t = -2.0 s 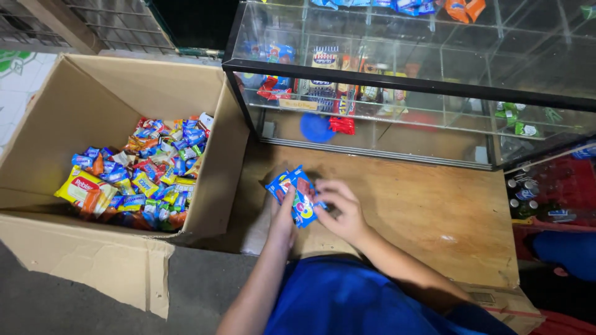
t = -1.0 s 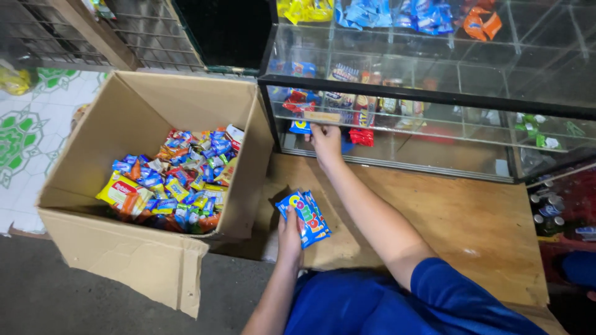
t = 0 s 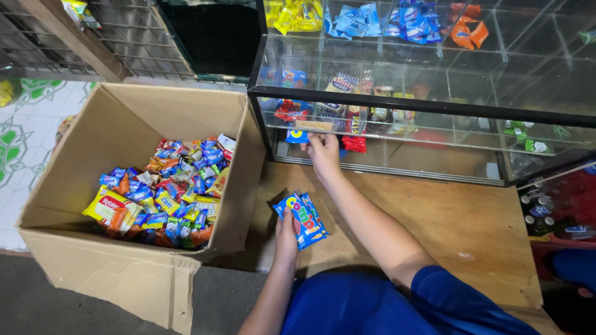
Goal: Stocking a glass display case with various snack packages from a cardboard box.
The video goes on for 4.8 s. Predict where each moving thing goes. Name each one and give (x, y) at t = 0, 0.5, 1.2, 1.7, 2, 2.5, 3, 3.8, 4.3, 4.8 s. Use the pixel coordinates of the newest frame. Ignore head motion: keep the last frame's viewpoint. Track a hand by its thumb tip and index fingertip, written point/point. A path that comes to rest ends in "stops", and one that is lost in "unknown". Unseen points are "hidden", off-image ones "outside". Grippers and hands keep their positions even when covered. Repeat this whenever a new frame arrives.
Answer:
blue Combi snack pack: (299, 136) (298, 114) (297, 82) (303, 78) stops
left hand: (284, 209)/(293, 203) (282, 208)/(292, 203) (284, 207)/(295, 203) (292, 208)/(301, 203) (290, 208)/(300, 204) (290, 207)/(300, 203) (290, 208)/(301, 205) (291, 209)/(302, 205) stops
right hand: (311, 133)/(311, 130) (301, 122)/(306, 112) (305, 127)/(307, 116) (316, 143)/(319, 125) (318, 130)/(323, 111) (330, 126)/(327, 101) (310, 147)/(308, 132) (308, 135)/(307, 127) (318, 146)/(324, 126) (329, 142)/(333, 125)

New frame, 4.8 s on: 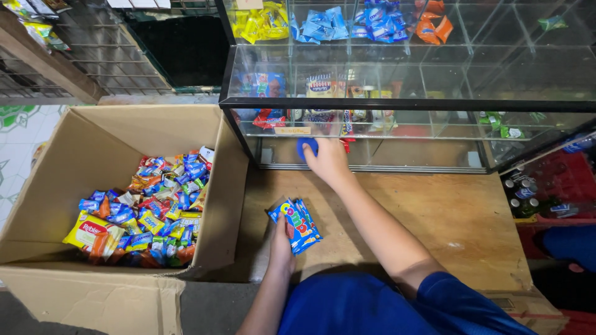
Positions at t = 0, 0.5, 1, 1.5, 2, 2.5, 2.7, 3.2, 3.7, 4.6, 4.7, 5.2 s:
blue Combi snack pack: hidden hidden (310, 191) (284, 144) (271, 133) (274, 90) (269, 87) (269, 90) (264, 85) stops
blue Combi snack pack: (293, 225) (291, 220) (293, 216) (286, 229) (285, 228) (286, 227) (286, 225) (287, 226) (284, 220) (293, 222) (292, 222) (274, 205)
left hand: (279, 214)/(291, 209) (276, 210)/(289, 203) (275, 204)/(294, 194) (273, 217)/(287, 213) (272, 216)/(286, 212) (275, 216)/(287, 212) (276, 215)/(289, 212) (276, 216)/(289, 212) (272, 212)/(283, 208) (283, 211)/(292, 206) (283, 212)/(291, 205) (273, 205)/(281, 196)
right hand: (305, 145)/(308, 128) (306, 175)/(310, 154) (309, 194)/(306, 189) (293, 141)/(289, 135) (283, 127)/(284, 120) (276, 121)/(280, 106) (276, 119)/(277, 109) (271, 112)/(281, 89) (278, 147)/(280, 138) (282, 142)/(286, 128) (282, 142)/(287, 128) (287, 171)/(288, 172)

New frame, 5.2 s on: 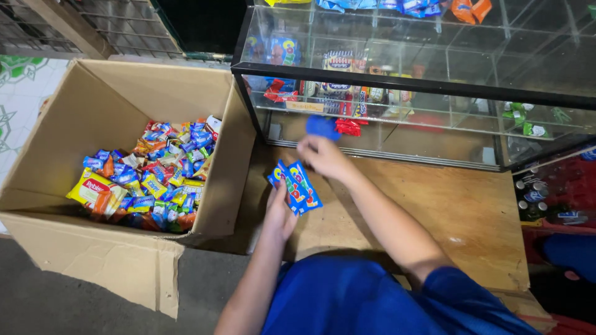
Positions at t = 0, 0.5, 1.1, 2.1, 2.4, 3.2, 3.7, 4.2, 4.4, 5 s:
blue Combi snack pack: (302, 187) (310, 141) (289, 119) (288, 115) (289, 110) (284, 133) (281, 124) stops
blue Combi snack pack: (282, 182) (281, 191) (286, 198) (290, 199) (290, 199) (291, 199) (292, 198) (291, 196) (286, 188) (294, 121)
left hand: (281, 181)/(289, 174) (273, 186)/(280, 179) (279, 190)/(286, 185) (285, 192)/(291, 187) (285, 192)/(291, 187) (284, 192)/(289, 187) (285, 191)/(290, 186) (279, 190)/(287, 183) (276, 187)/(283, 176) (290, 194)/(298, 187)
right hand: (298, 149)/(299, 151) (314, 133)/(311, 129) (304, 111)/(302, 103) (298, 103)/(292, 99) (304, 91)/(291, 94) (291, 126)/(292, 115) (292, 133)/(290, 121) (295, 149)/(295, 141) (296, 180)/(293, 174) (302, 121)/(307, 111)

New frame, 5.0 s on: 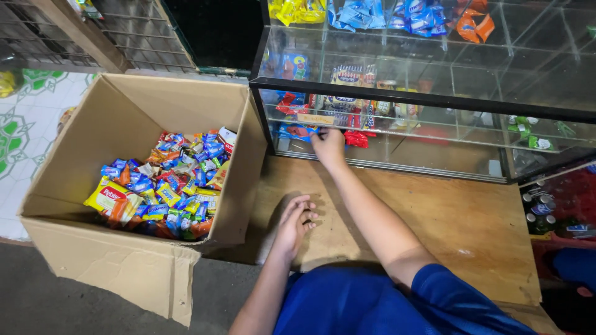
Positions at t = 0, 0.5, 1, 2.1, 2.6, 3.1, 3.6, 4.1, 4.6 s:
blue Combi snack pack: (304, 133) (295, 133) (292, 123) stops
left hand: (300, 205)/(307, 198) (301, 208)/(308, 202) (306, 212)/(312, 207) (342, 125)/(345, 119) (319, 143)/(317, 136) (287, 254)/(292, 241) (50, 134)/(55, 127) (146, 104)/(155, 100) (154, 114)/(163, 109)
right hand: (311, 133)/(316, 123) (303, 137)/(307, 121) (333, 156)/(337, 141) (363, 126)/(362, 113) (342, 160)/(354, 139) (312, 183)/(304, 166) (135, 110)/(130, 86) (213, 119)/(218, 118) (239, 139)/(240, 136)

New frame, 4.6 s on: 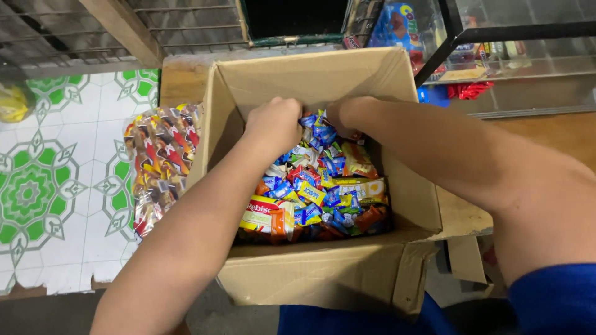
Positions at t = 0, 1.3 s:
yellow Rebisco cracker pack: (264, 216) (249, 212)
left hand: (294, 127)/(297, 119) (300, 98)/(276, 73)
right hand: (349, 133)/(343, 129) (251, 221)/(244, 199)

